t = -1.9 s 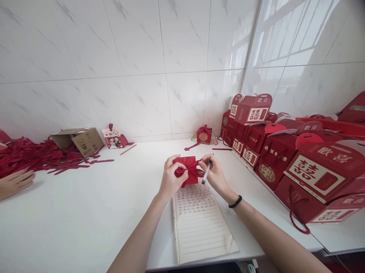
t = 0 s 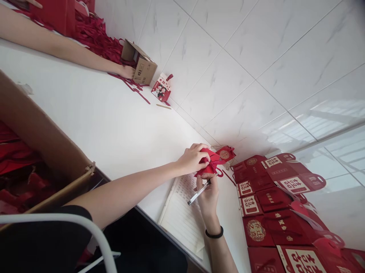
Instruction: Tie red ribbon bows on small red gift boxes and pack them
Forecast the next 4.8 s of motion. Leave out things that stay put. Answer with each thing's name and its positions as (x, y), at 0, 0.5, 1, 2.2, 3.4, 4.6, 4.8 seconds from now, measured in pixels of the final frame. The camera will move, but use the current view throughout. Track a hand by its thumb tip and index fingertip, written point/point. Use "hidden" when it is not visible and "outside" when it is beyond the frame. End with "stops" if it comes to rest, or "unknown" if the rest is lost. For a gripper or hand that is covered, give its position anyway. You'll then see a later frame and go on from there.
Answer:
black and clear pen: (199, 193) (233, 190) (215, 186) (219, 184) (230, 185) (254, 193) (230, 191)
left hand: (207, 163)/(209, 164) (207, 163)/(207, 161) (209, 163)/(206, 164) (213, 161)/(205, 164) (204, 160)/(196, 158) (176, 120)/(172, 125) (173, 118)/(170, 121)
right hand: (199, 177)/(201, 179) (231, 174)/(229, 180) (202, 177)/(218, 169) (202, 178)/(216, 169) (226, 170)/(224, 172) (252, 181)/(247, 181) (230, 184)/(227, 182)

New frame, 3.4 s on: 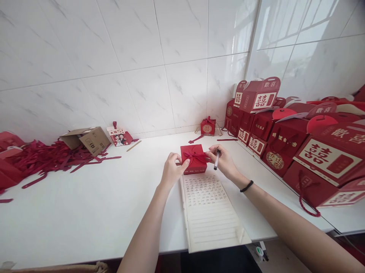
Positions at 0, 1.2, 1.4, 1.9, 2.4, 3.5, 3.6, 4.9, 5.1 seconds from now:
small red gift box with ribbon: (193, 159) (192, 159) (192, 159) (191, 158) (186, 159) (143, 212) (145, 221) (148, 221) (150, 216)
black and clear pen: (217, 159) (241, 144) (229, 158) (222, 173) stops
left hand: (187, 160)/(181, 165) (142, 155)/(144, 160) (139, 156)/(140, 159) (179, 155)/(177, 151) (174, 148)/(173, 155) (129, 198)/(118, 203) (128, 207)/(119, 212) (127, 222)/(137, 226) (129, 220)/(135, 229)
right hand: (205, 151)/(210, 151) (233, 136)/(233, 137) (225, 151)/(223, 151) (204, 151)/(200, 150) (193, 149)/(196, 152) (154, 194)/(163, 194) (154, 201)/(164, 201) (160, 199)/(169, 200) (161, 195)/(171, 198)

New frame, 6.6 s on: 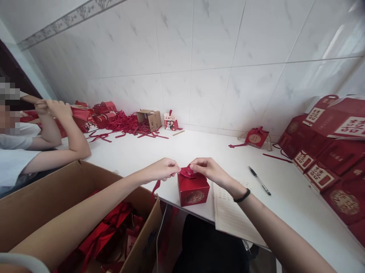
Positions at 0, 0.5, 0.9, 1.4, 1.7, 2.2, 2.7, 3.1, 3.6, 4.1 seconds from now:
left hand: (181, 170)/(177, 175) (178, 170)/(179, 171) (183, 164)/(184, 167) (187, 161)/(187, 163) (182, 170)/(185, 172) (187, 171)/(187, 178) (187, 169)/(190, 175) (185, 169)/(191, 171) (178, 173)/(182, 179) (184, 174)/(182, 179)
right hand: (189, 166)/(190, 171) (188, 170)/(182, 170) (188, 172)/(185, 172) (187, 173)/(194, 166) (185, 172)/(194, 169) (190, 172)/(190, 172) (195, 171)/(191, 172) (193, 174)/(191, 177) (203, 173)/(199, 178) (195, 171)/(207, 184)

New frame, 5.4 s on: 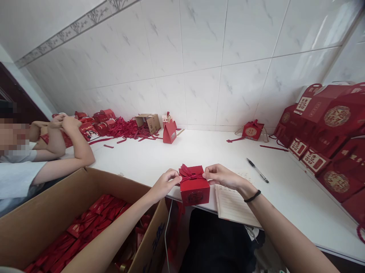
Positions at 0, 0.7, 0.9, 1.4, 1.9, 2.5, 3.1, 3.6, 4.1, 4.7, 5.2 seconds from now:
black and clear pen: (258, 170) (258, 170) (258, 170) (258, 170) (258, 170) (258, 170) (258, 170) (258, 170) (258, 170) (258, 170) (251, 163)
left hand: (182, 177)/(177, 183) (191, 175)/(193, 177) (191, 176)/(192, 177) (192, 177)/(192, 178) (183, 172)/(178, 173) (184, 175)/(180, 181) (184, 177)/(180, 184) (183, 176)/(178, 180) (195, 181)/(199, 179) (198, 198)/(203, 169) (195, 189)/(196, 159)
right hand: (203, 175)/(208, 180) (204, 165)/(206, 170) (199, 160)/(201, 163) (198, 157)/(198, 161) (201, 167)/(210, 175) (197, 176)/(207, 184) (204, 176)/(212, 182) (211, 167)/(209, 176) (207, 163)/(208, 161) (216, 163)/(215, 164) (250, 166)/(250, 162)

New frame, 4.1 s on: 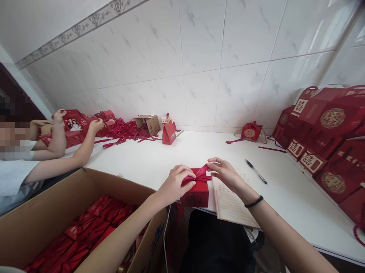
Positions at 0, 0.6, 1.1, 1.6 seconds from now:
small red gift box with ribbon: (194, 189) (195, 188) (195, 182) (157, 162)
black and clear pen: (256, 171) (256, 171) (250, 164) (258, 159)
left hand: (194, 182)/(198, 180) (197, 198)/(202, 170) (194, 189)/(196, 160) (137, 162)/(158, 160)
right hand: (206, 163)/(208, 162) (216, 164)/(214, 165) (249, 167)/(249, 164) (252, 163)/(250, 158)

